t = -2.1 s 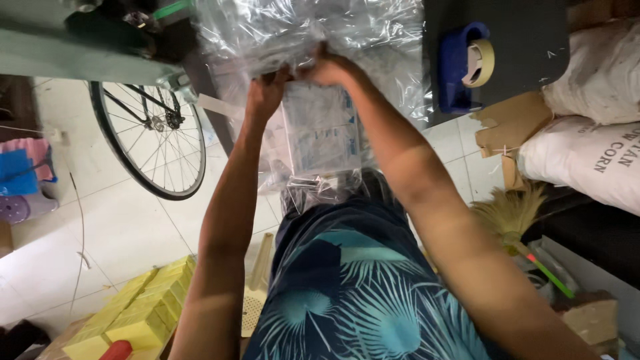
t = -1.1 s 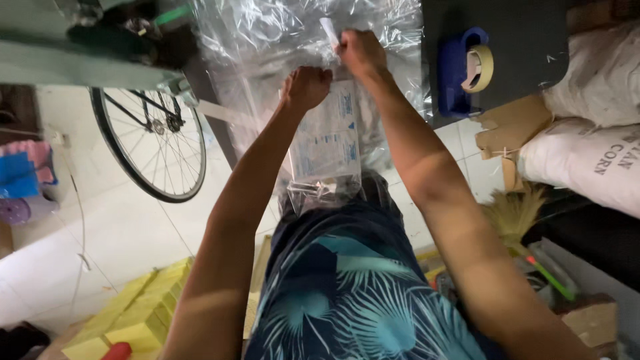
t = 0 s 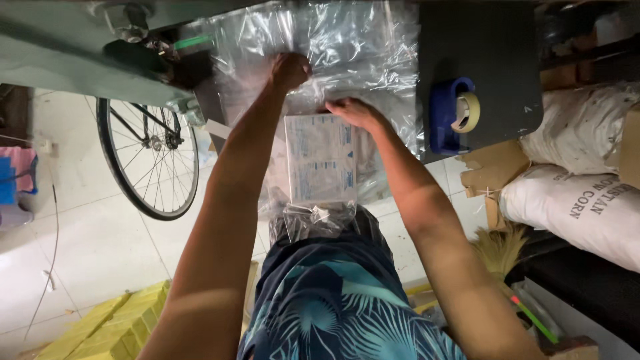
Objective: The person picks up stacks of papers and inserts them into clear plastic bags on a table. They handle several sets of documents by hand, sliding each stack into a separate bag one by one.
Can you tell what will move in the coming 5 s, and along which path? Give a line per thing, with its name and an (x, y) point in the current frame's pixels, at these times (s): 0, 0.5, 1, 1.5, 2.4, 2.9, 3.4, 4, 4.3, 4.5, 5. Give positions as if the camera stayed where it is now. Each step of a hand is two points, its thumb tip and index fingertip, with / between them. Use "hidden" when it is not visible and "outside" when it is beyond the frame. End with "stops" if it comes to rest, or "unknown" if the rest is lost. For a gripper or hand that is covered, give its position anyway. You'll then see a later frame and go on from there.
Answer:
left hand: (299, 71)/(313, 72) (308, 82)/(310, 96) (303, 124)/(306, 83) (321, 119)/(318, 103) (320, 144)/(311, 134) (317, 142)/(312, 120) (319, 155)/(322, 136) (324, 156)/(320, 137) (322, 156)/(317, 137) (323, 159)/(318, 141) (321, 160)/(319, 135)
right hand: (324, 99)/(316, 107) (322, 113)/(318, 115) (311, 123)/(309, 108) (315, 154)/(317, 131) (320, 127)/(316, 125) (319, 154)/(316, 138) (467, 152)/(474, 139) (471, 160)/(480, 147) (439, 164)/(446, 164) (402, 174)/(402, 174) (338, 136)/(347, 101)

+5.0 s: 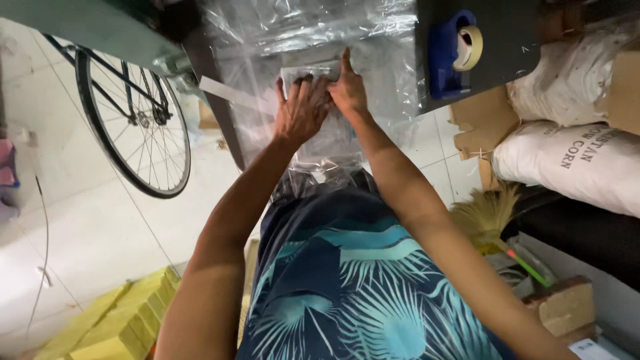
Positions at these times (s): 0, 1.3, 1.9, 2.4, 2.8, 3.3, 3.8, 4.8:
stack of blue-printed papers in clear plastic wrap: (318, 115) (351, 96) (343, 90) (344, 110) stops
left hand: (326, 103)/(324, 75) (352, 75)/(357, 58) (306, 101)/(288, 103) (304, 71)/(285, 65) (319, 61)/(314, 65) (332, 43)/(337, 32) (332, 53)/(320, 51) (324, 66)/(320, 62)
right hand: (340, 81)/(348, 42) (341, 141)/(354, 127) (372, 95)/(379, 93) (379, 63)/(395, 50) (347, 12)/outside (363, 60)/(369, 41) (358, 58)/(361, 40) (349, 59)/(350, 45)

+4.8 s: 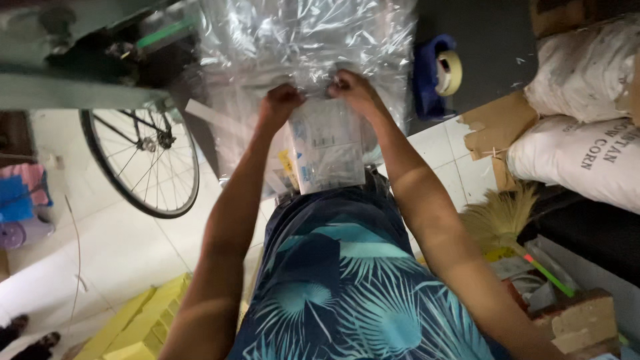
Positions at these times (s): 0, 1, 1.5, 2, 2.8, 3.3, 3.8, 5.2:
left hand: (306, 103)/(303, 98) (325, 107)/(311, 114) (331, 121)/(311, 109) (301, 98)/(295, 100) (257, 56)/(247, 70) (288, 64)/(288, 58) (273, 69)/(270, 48) (325, 97)/(323, 96)
right hand: (328, 98)/(330, 83) (321, 114)/(332, 113) (323, 90)/(321, 91) (344, 103)/(350, 82) (315, 119)/(324, 86) (313, 121)/(316, 91) (308, 116)/(314, 84) (333, 92)/(337, 94)

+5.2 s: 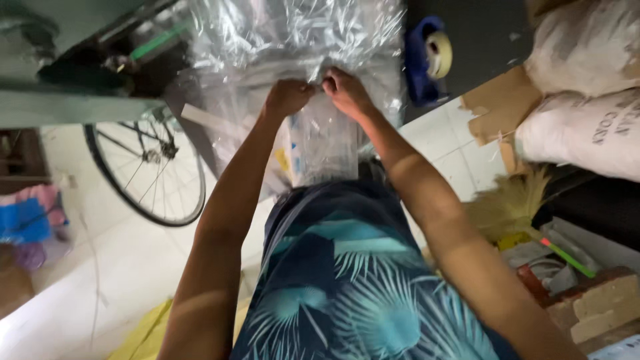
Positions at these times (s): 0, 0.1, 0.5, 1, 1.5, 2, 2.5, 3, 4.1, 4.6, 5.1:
stack of blue-printed papers in clear plastic wrap: (323, 139) (324, 134) (324, 136) (321, 136) (323, 135) (325, 138) (323, 136) (324, 132) (317, 134) (321, 124) (310, 128)
left hand: (315, 89)/(313, 88) (317, 91)/(315, 91) (321, 96)/(320, 97) (337, 87)/(321, 95) (331, 86)/(327, 90) (328, 82)/(319, 80) (311, 50)/(311, 54) (324, 66)/(321, 58) (302, 91)/(303, 81) (306, 94)/(306, 81) (294, 96)/(294, 79)
right hand: (321, 82)/(326, 84) (335, 74)/(329, 72) (315, 54)/(308, 49) (356, 69)/(360, 61) (351, 33)/(351, 40) (329, 64)/(330, 58) (318, 76)/(322, 86) (332, 76)/(309, 88) (320, 115)/(309, 100) (445, 61)/(445, 68) (434, 104)/(437, 109)

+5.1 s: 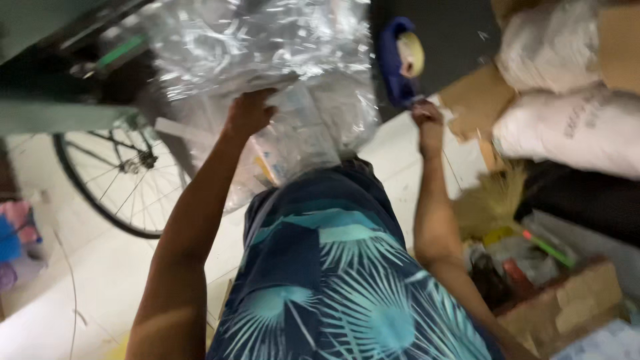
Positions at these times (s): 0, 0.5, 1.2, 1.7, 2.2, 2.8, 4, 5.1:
stack of blue-printed papers in clear plastic wrap: (294, 136) (288, 144) (283, 134) (291, 138) (301, 105) (522, 93) (484, 24) (466, 19)
large clear plastic sheets: (265, 80) (265, 80) (265, 80) (265, 80) (265, 80) (265, 80) (275, 88) (269, 85)
left hand: (277, 106)/(276, 89) (280, 117)/(267, 82) (281, 124)/(274, 99) (297, 178)/(307, 137) (271, 103)/(269, 62) (491, 76)/(461, 31) (385, 125)/(385, 115) (226, 155)/(196, 148)
right hand: (413, 109)/(416, 114) (286, 111)/(293, 78) (324, 140)/(340, 98) (325, 156)/(332, 154) (348, 100)/(324, 107) (473, 144)/(473, 132) (489, 52)/(481, 59) (354, 57)/(359, 59)

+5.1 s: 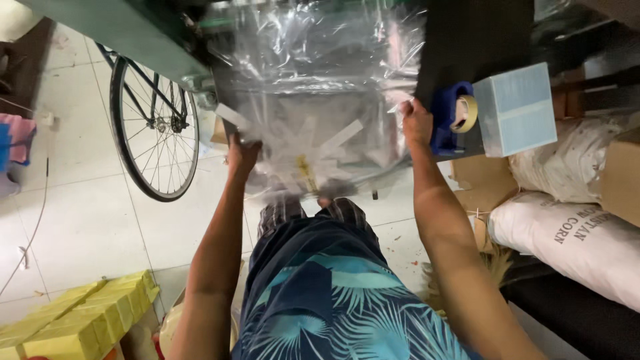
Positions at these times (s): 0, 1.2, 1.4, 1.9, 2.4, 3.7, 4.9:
large clear plastic sheets: (318, 100) (321, 98) (320, 93) (323, 92) (319, 95) (328, 95) (302, 91)
left hand: (263, 143)/(238, 127) (236, 45)/(234, 44) (247, 50)/(215, 44) (240, 67)/(235, 60) (242, 65)/(204, 53) (245, 52)/(229, 50) (312, 173)/(292, 152)
right hand: (406, 102)/(409, 106) (423, 58)/(422, 57) (405, 58)/(417, 50) (410, 41)/(414, 39) (397, 38)/(408, 35) (323, 44)/(330, 16) (283, 136)/(279, 109)

